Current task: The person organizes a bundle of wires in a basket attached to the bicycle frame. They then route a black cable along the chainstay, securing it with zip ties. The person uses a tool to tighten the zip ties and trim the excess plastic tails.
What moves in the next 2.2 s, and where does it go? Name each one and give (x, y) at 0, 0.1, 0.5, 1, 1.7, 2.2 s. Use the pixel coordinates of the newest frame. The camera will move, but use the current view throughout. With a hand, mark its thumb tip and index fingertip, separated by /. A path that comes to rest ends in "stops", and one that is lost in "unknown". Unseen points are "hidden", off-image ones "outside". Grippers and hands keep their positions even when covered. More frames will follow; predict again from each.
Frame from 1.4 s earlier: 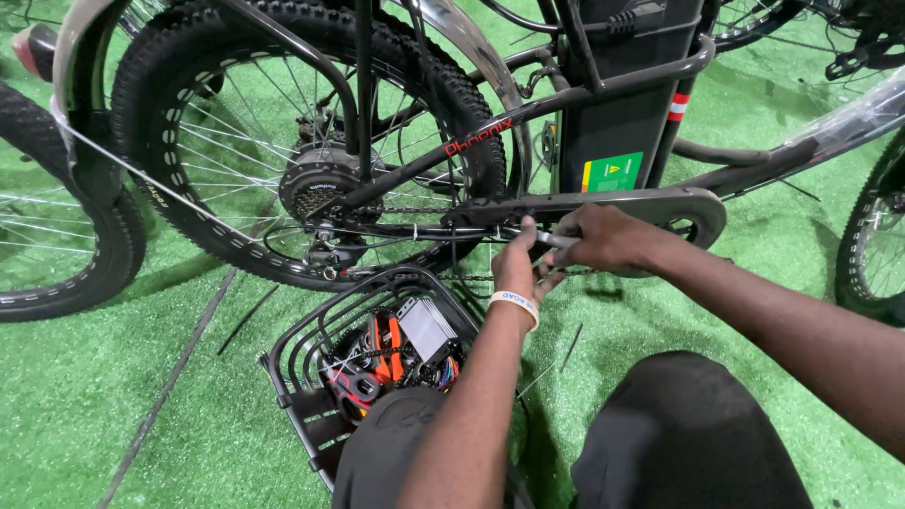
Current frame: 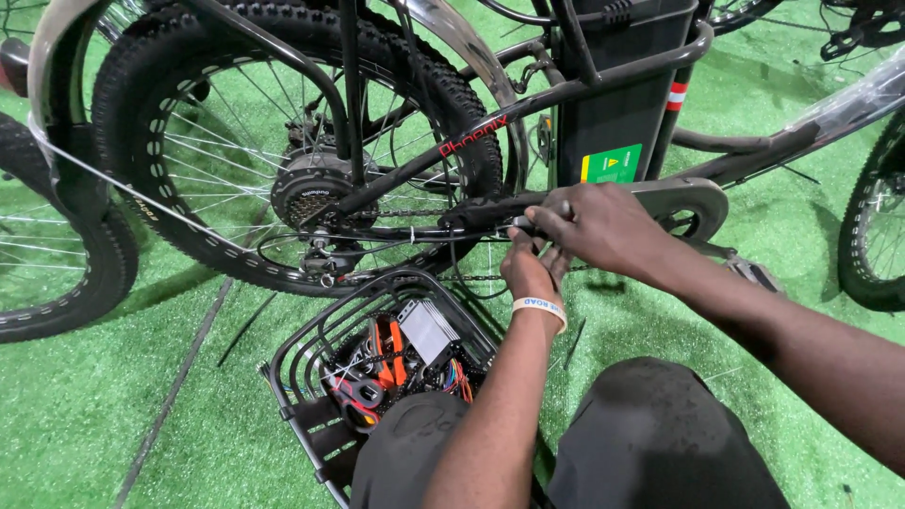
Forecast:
small metal cutting pliers with red handles: (540, 218) (537, 217) (515, 216) (528, 224) (580, 241) (614, 227)
left hand: (512, 226)/(531, 231) (511, 226)/(530, 230) (521, 235)/(523, 219) (537, 242)/(530, 223) (556, 257)/(540, 250) (516, 242)/(517, 244)
right hand: (538, 219)/(542, 229) (528, 220)/(541, 230) (520, 215)/(527, 198) (537, 222)/(542, 214) (567, 241)/(570, 235) (613, 229)/(616, 227)

